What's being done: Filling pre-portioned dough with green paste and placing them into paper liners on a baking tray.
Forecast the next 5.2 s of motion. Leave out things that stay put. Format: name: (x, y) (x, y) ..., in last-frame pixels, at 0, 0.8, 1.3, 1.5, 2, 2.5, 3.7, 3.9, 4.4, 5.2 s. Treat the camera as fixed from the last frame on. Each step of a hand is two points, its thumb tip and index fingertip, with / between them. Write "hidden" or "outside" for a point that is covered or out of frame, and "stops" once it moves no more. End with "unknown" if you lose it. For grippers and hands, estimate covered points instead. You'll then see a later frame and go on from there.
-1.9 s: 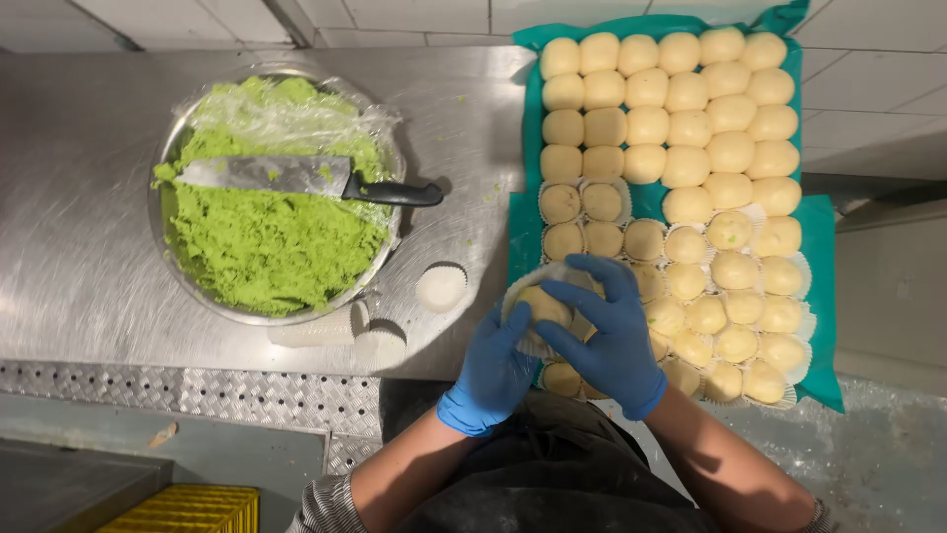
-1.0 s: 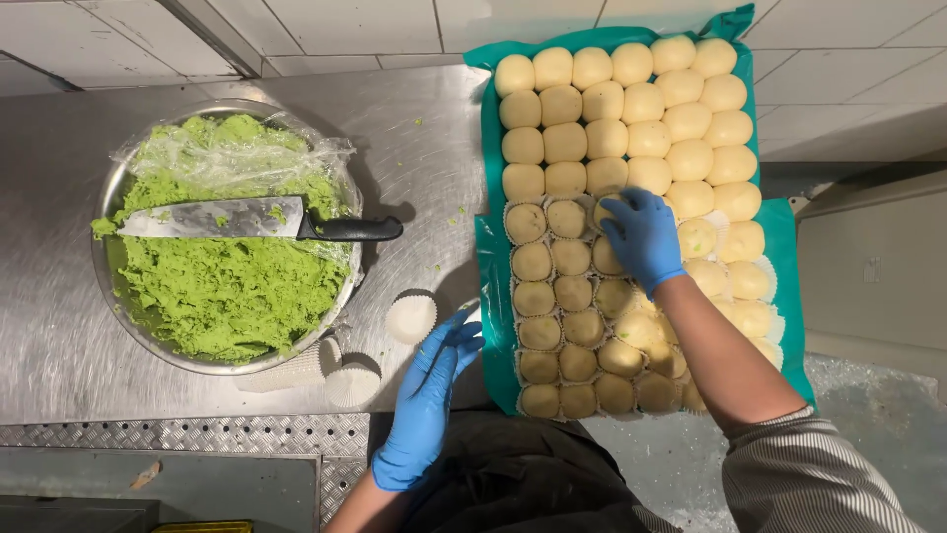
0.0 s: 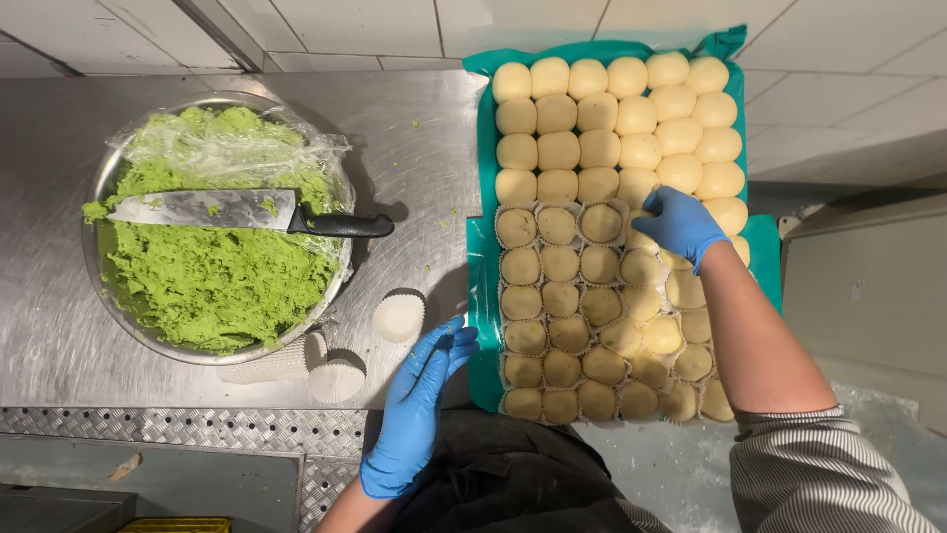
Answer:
pale dough portion: (642, 232) (641, 229) (620, 255) (489, 349) (497, 365) (529, 373) (523, 372) (526, 371) (525, 378) (516, 380)
left hand: (441, 354)/(459, 324) (436, 358)/(454, 325) (465, 350)/(492, 326) (468, 334)/(477, 303) (481, 373)/(456, 298) (512, 371)/(514, 327) (497, 376)/(503, 346) (504, 384)/(482, 326) (511, 408)/(488, 351) (507, 407)/(487, 353)
right hand: (632, 225)/(648, 209) (639, 243)/(647, 217) (623, 277)/(635, 233) (539, 369)/(523, 337) (574, 308)/(563, 282) (544, 373)/(534, 338) (532, 392)/(543, 345) (538, 373)/(539, 352) (548, 371)/(553, 362) (539, 372)/(536, 356)

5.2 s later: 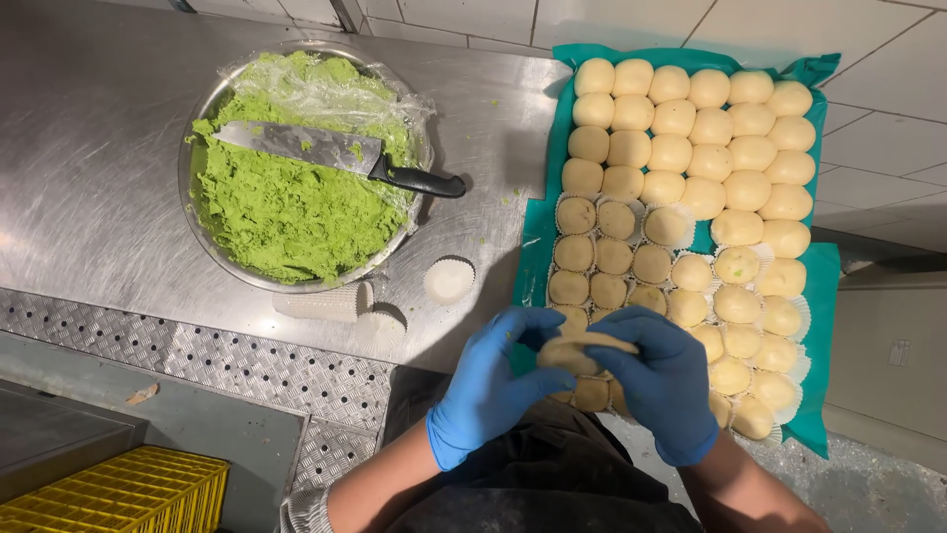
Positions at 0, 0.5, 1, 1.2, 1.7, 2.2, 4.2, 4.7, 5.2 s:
pale dough portion: (583, 352) (582, 366) (583, 380) (583, 363) (580, 377) (548, 381) (273, 319) (266, 314) (248, 321)
left hand: (570, 377)/(557, 323) (561, 363)/(546, 352) (561, 373)/(552, 363) (560, 376)/(555, 352) (556, 379)/(550, 365) (530, 401)/(550, 329) (232, 307)/(279, 297) (221, 305)/(271, 292) (203, 311)/(257, 299)
right hand: (590, 359)/(589, 343) (597, 358)/(595, 352) (609, 372)/(599, 333) (600, 359)/(596, 354) (597, 382)/(597, 365) (568, 389)/(563, 363) unknown

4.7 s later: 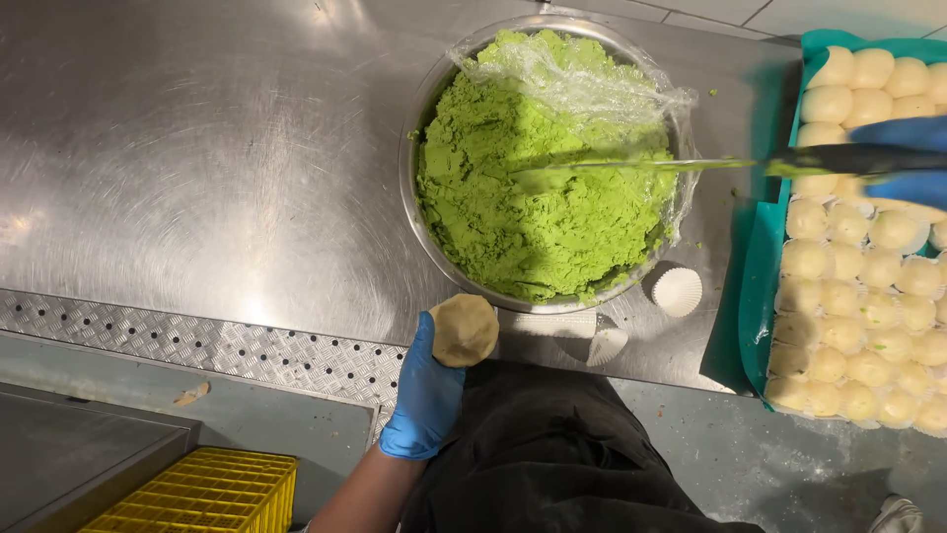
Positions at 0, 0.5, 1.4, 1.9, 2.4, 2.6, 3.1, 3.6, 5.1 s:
pale dough portion: (462, 330) (445, 338) (477, 329) (478, 305) (504, 278) (488, 280) (445, 303) (408, 317) (424, 311)
lump of green paste: hidden hidden hidden (551, 218) (507, 280) (490, 286) (453, 306) (417, 320) (427, 312)
left hand: (420, 321)/(456, 304) (403, 328)/(442, 311) (432, 322)/(470, 305) (435, 295)/(473, 273) (465, 266)/(512, 246) (442, 272)/(486, 250) (398, 299)/(433, 272) (355, 320)/(394, 288) (379, 307)/(415, 283)

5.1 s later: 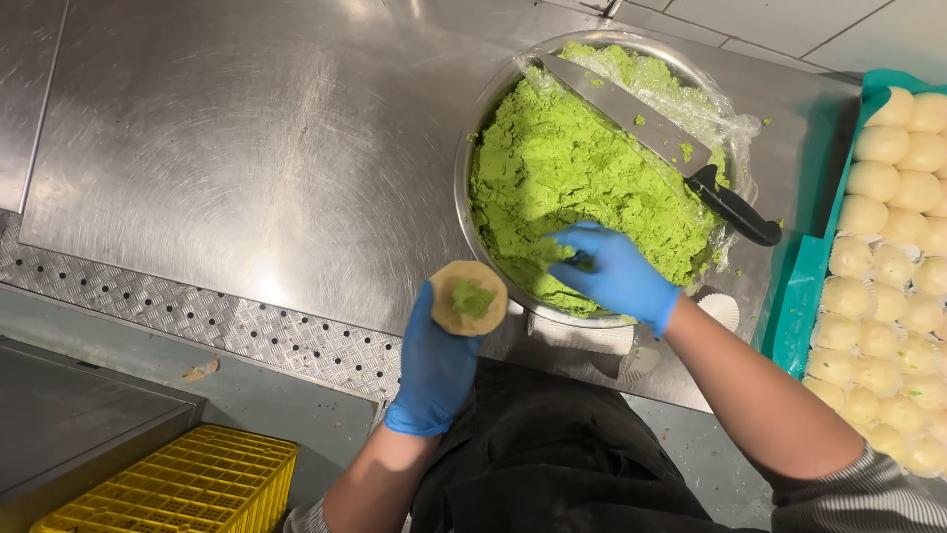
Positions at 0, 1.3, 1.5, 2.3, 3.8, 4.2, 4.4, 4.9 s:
pale dough portion: (468, 298) (506, 285) (508, 282) (569, 294) hidden outside outside outside
lump of green paste: (471, 299) (512, 285) (511, 283) (573, 297) hidden hidden outside outside
left hand: (425, 289)/(460, 269) (492, 277)/(503, 260) (483, 269)/(502, 255) (566, 300)/(575, 268) unknown
right hand: (557, 271)/(544, 248) (655, 364)/(634, 308) (670, 355)/(672, 330) (691, 289)/(726, 303) outside outside outside outside

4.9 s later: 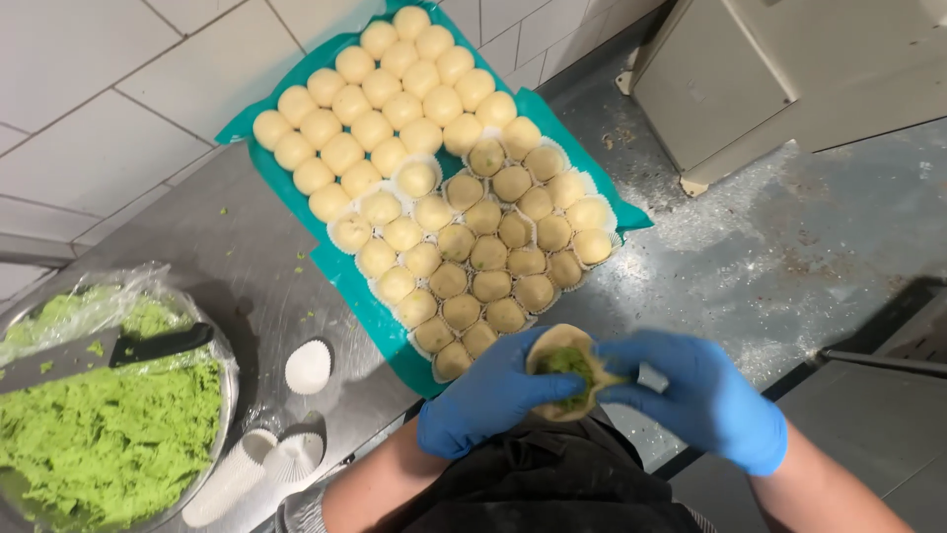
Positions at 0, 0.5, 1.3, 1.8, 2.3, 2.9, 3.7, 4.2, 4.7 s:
pale dough portion: (564, 373) (569, 369) (581, 368) (580, 367) (578, 375) (571, 406) (568, 376) (576, 373) (580, 410)
lump of green paste: (564, 370) (573, 372) (586, 369) (580, 382) (579, 381) (564, 411) (571, 373) (573, 367) (575, 418)
left hand: (576, 379)/(586, 349) (582, 368)/(600, 354) (562, 330)/(599, 337) (589, 350)/(604, 329) (580, 358)/(608, 340) (582, 384)/(614, 354) (570, 367)/(590, 338) (577, 371)/(596, 334) (590, 398)/(617, 362)
right hand: (604, 394)/(601, 350) (607, 357)/(608, 348) (618, 358)/(616, 355) (613, 382)/(620, 361) (609, 367)/(613, 348) (597, 410)/(587, 360) (596, 403)/(599, 374) (601, 372)/(604, 359) (599, 414)/(591, 369)

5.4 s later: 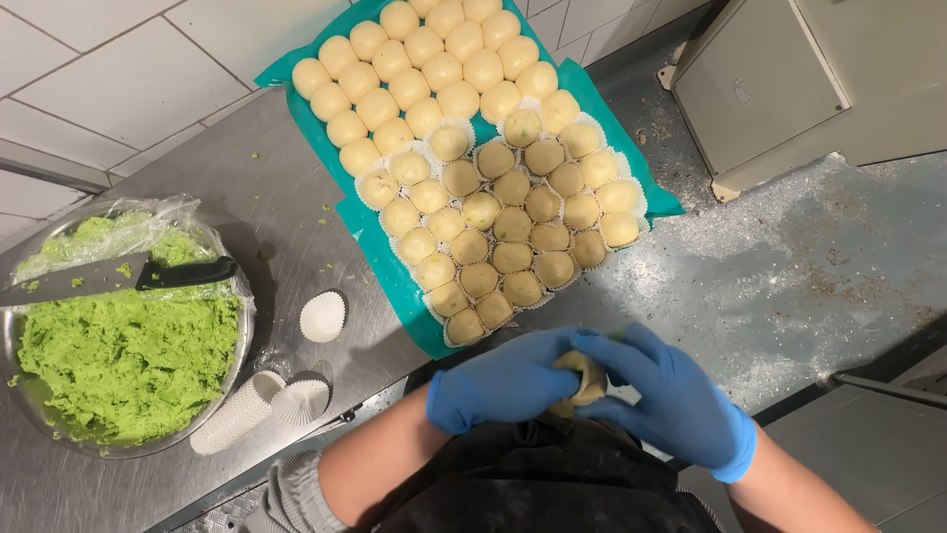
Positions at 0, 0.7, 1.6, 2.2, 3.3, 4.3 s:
pale dough portion: (579, 382) (556, 378) (548, 417) (583, 369) (546, 340) (527, 376)
left hand: (577, 380)/(611, 351) (542, 331)/(595, 298) (512, 282)/(630, 316) (575, 303)/(628, 309) (525, 288)/(575, 296) (464, 304)/(570, 293)
right hand: (585, 411)/(581, 361) (565, 408)/(579, 361) (549, 452)/(558, 418) (575, 407)/(603, 381) (779, 336)/(721, 322) (530, 399)/(545, 381)

